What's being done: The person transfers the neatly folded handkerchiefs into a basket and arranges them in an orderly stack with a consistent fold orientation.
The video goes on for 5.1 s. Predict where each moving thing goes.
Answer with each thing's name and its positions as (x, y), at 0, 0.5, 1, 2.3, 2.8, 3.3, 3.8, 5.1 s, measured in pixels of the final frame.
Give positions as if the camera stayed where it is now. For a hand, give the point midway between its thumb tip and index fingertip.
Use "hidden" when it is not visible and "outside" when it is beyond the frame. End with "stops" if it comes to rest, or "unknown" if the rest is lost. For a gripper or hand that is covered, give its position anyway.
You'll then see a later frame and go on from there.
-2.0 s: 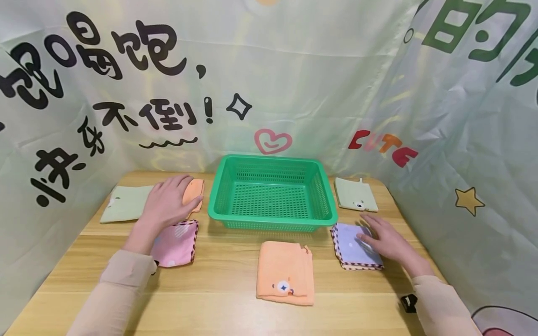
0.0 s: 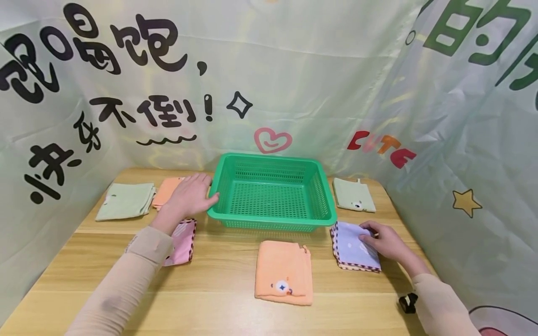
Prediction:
lavender handkerchief with checkered trim: (356, 246) (358, 245) (362, 240) (366, 217) (363, 198) (343, 184) (319, 185) (291, 204)
right hand: (364, 235) (370, 232) (375, 228) (382, 204) (379, 185) (358, 170) (331, 173) (302, 194)

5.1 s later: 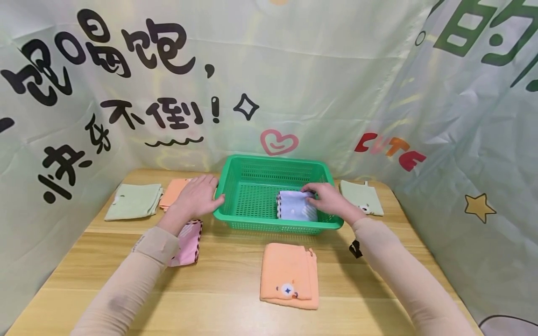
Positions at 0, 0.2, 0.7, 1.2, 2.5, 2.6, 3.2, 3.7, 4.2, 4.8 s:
right hand: (308, 197) (308, 197) (306, 199) (308, 193) (366, 188) (370, 190) (379, 199) (377, 203) stops

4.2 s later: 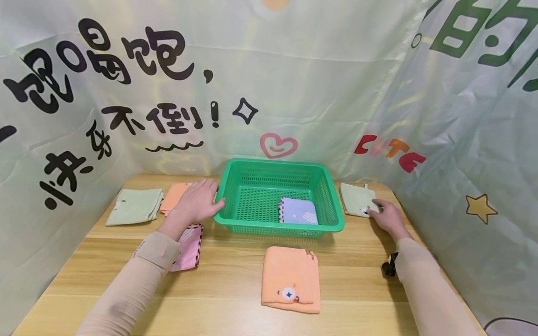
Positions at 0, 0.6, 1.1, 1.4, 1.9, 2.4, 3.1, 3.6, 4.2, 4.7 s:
pale green bear-face handkerchief: (359, 201) (353, 204) (355, 203) (357, 198) (359, 188) (353, 180) (320, 179) (297, 185) (272, 193) (259, 202)
right hand: (377, 205) (376, 203) (378, 200) (382, 196) (386, 188) (379, 180) (346, 176) (320, 181) (294, 187) (277, 194)

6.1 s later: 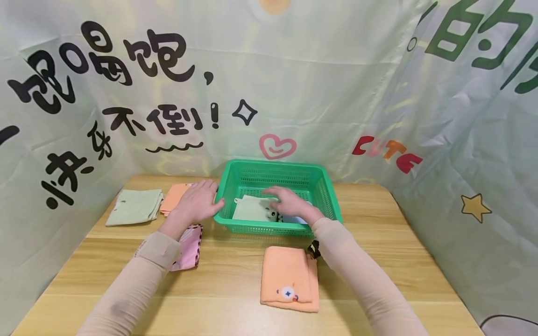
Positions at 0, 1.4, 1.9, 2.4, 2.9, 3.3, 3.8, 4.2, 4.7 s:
right hand: (269, 198) (285, 207) (290, 226) (290, 250) (292, 262) stops

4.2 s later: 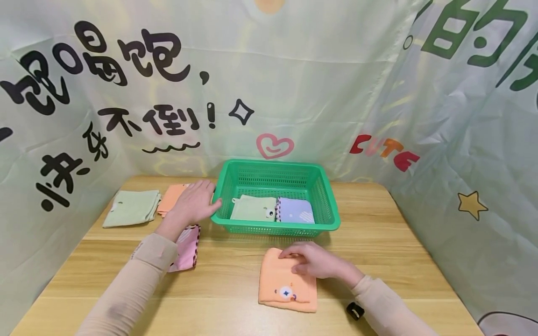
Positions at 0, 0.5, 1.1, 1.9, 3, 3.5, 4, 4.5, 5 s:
orange bear-face handkerchief: (288, 279) (288, 278) (287, 268) (290, 244) (295, 194) (298, 188) (298, 200) (295, 207) (294, 208)
right hand: (290, 265) (290, 264) (294, 255) (301, 235) (309, 182) (311, 175) (306, 188) (300, 201) (305, 203)

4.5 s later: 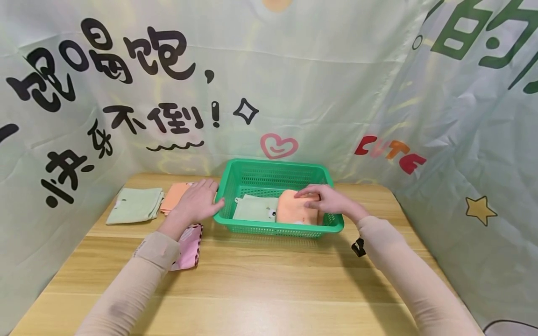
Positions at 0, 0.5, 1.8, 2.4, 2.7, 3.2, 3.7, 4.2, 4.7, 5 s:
left hand: (224, 196) (224, 196) (224, 196) (224, 196) (224, 197) (225, 196) (223, 193) (199, 193) (182, 213) (177, 226)
right hand: (304, 202) (309, 204) (328, 189) (339, 192) (339, 196) stops

